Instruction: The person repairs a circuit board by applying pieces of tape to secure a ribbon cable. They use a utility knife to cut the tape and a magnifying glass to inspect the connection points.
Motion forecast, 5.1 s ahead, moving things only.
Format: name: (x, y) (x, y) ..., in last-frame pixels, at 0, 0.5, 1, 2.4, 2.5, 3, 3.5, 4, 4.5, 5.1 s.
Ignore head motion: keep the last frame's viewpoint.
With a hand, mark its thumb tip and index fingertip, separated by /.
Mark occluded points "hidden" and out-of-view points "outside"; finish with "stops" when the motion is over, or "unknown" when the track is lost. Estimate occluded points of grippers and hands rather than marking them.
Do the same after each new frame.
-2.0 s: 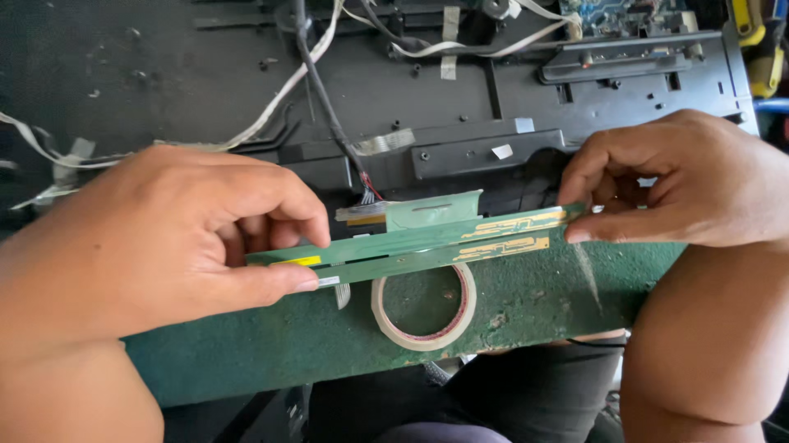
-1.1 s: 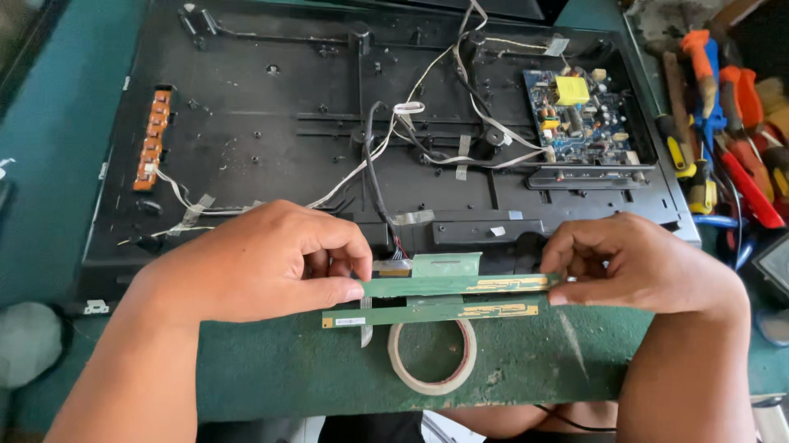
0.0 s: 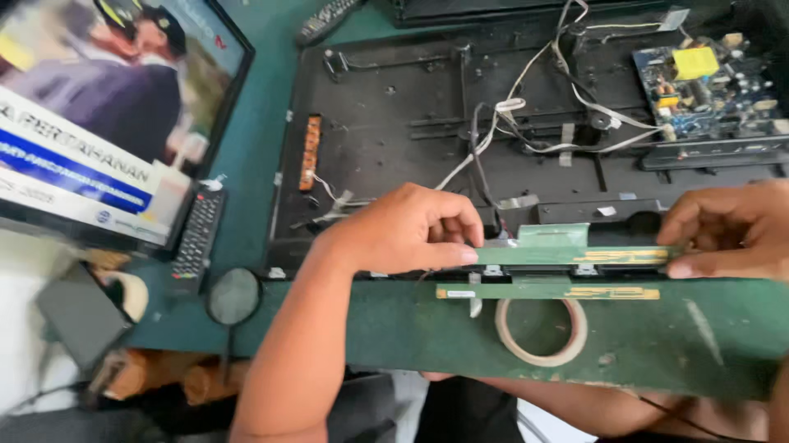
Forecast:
green circuit board strip with yellow label: (561, 255) (543, 255) (542, 257) (537, 253) stops
left hand: (472, 257)/(477, 248) (464, 255)/(464, 250) (462, 263)/(463, 254) (458, 279)/(461, 257) (457, 280)/(460, 258) (457, 281)/(460, 259) (456, 281)/(460, 260) (455, 279)/(460, 259) (464, 251)/(465, 248) (464, 253)/(467, 247)
right hand: (667, 268)/(663, 252) (670, 274)/(655, 252) (672, 277)/(659, 253) (672, 282)/(677, 260) (673, 284)/(677, 261) (670, 285)/(678, 262) (674, 285)/(679, 261) (676, 286)/(678, 261) (674, 260)/(662, 245) (677, 262)/(659, 241)

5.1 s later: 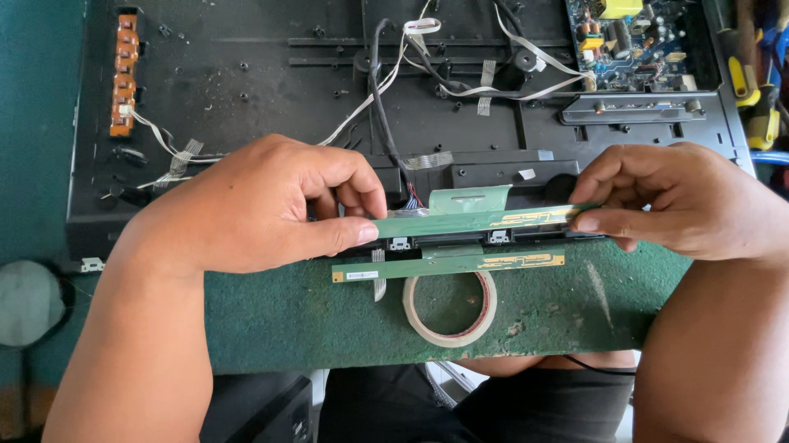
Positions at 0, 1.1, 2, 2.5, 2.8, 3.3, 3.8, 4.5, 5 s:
green circuit board strip with yellow label: (456, 223) (454, 224) (454, 223) (454, 222) (457, 223) (461, 226) (478, 153) (452, 134) (455, 127)
left hand: (370, 235)/(374, 225) (365, 236)/(374, 229) (367, 237)/(374, 231) (364, 234)/(368, 227) (369, 234)/(367, 228) (366, 235)/(371, 225) (362, 161)/(364, 137) (337, 130)/(333, 120) (339, 121)/(334, 107)
right hand: (590, 229)/(575, 206) (582, 229)/(569, 210) (581, 231)/(575, 210) (590, 230)/(575, 207) (585, 233)/(579, 210) (590, 234)/(582, 209) (614, 150)/(630, 128) (583, 139)/(585, 122) (582, 128)/(582, 110)

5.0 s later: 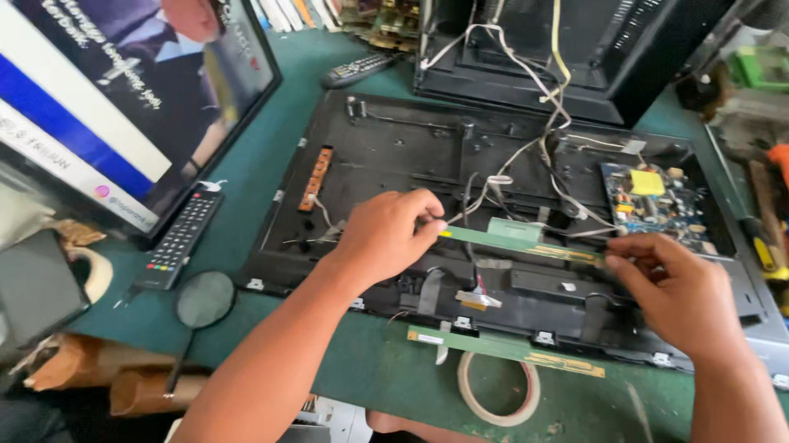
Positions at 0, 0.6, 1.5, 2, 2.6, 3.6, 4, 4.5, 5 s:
left hand: (438, 224)/(436, 216) (434, 196)/(427, 186) (386, 325)/(385, 320) (403, 343)/(401, 340) (472, 395)/(477, 389) (446, 341)/(468, 330) (434, 340)/(472, 333) (439, 345)/(469, 343) (444, 339)/(470, 340)
right hand: (615, 263)/(615, 250) (629, 241)/(639, 235) (638, 400)/(641, 390) (591, 373)/(599, 369) (519, 413)/(518, 402) (495, 418)/(503, 410) (495, 420)/(510, 405) (496, 414)/(510, 405) (541, 383)/(555, 362)

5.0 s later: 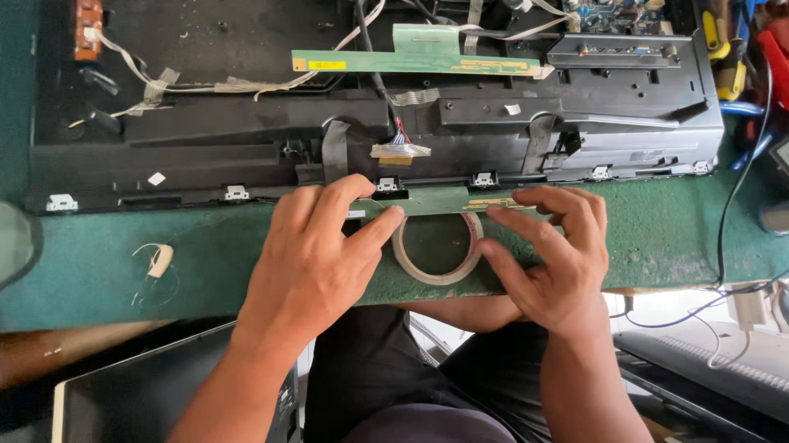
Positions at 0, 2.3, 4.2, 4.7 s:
left hand: (361, 219)/(393, 213) (344, 233)/(381, 210) unknown
right hand: (480, 240)/(495, 213) (481, 267)/(483, 230) (580, 230)/(577, 215) (547, 250)/(541, 239)

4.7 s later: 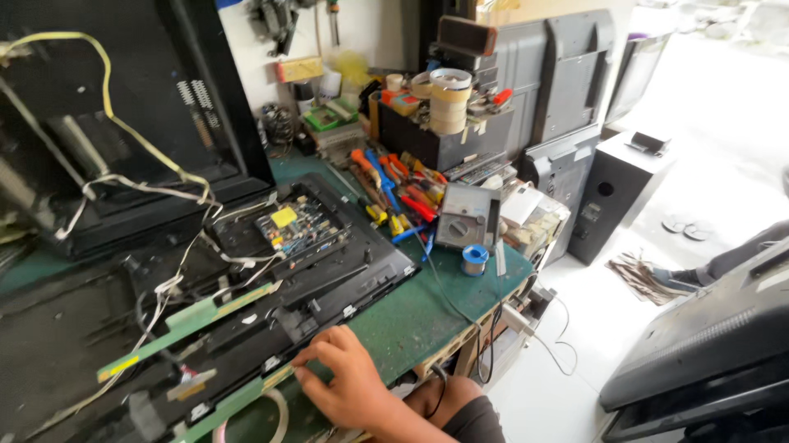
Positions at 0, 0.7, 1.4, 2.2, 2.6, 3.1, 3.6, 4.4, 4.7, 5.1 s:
right hand: (298, 368)/(293, 365) (296, 365)/(300, 364) (296, 397)/(328, 407) (325, 400)/(328, 374) outside outside outside outside (346, 399)/(364, 398) (350, 399)/(356, 397)

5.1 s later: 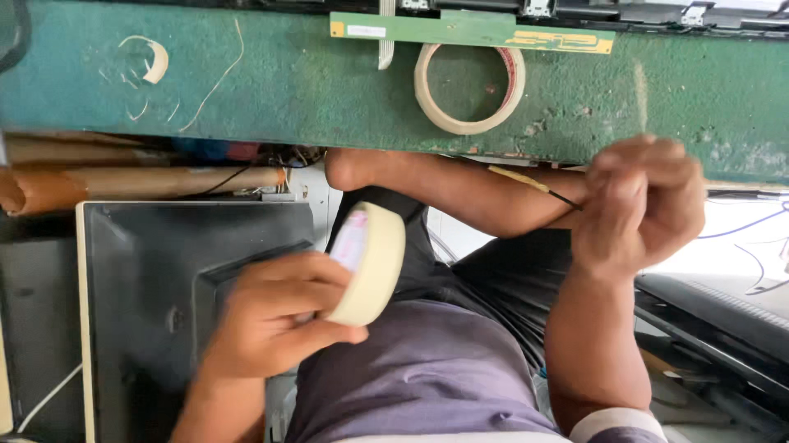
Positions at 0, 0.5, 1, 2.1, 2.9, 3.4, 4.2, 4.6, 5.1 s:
wide masking tape roll: (365, 265) (461, 251) (442, 237) (444, 243) (448, 249) (449, 248) (440, 267) (433, 276) (429, 284)
left hand: (353, 329)/(335, 314) (441, 275)/(455, 278) (446, 271)/(437, 259) (430, 283)/(449, 274) (430, 286)/(454, 280) (433, 287)/(455, 279) (411, 277)/(431, 277) (406, 266)/(427, 276) (411, 263)/(433, 273)
right hand: (614, 174)/(599, 168) (484, 294)/(511, 228) (457, 276)/(474, 262) (475, 256)/(470, 251) (478, 258)/(473, 256) (477, 259)/(473, 254) (479, 269)/(473, 256) (460, 279)/(461, 270) (460, 278)/(460, 282)

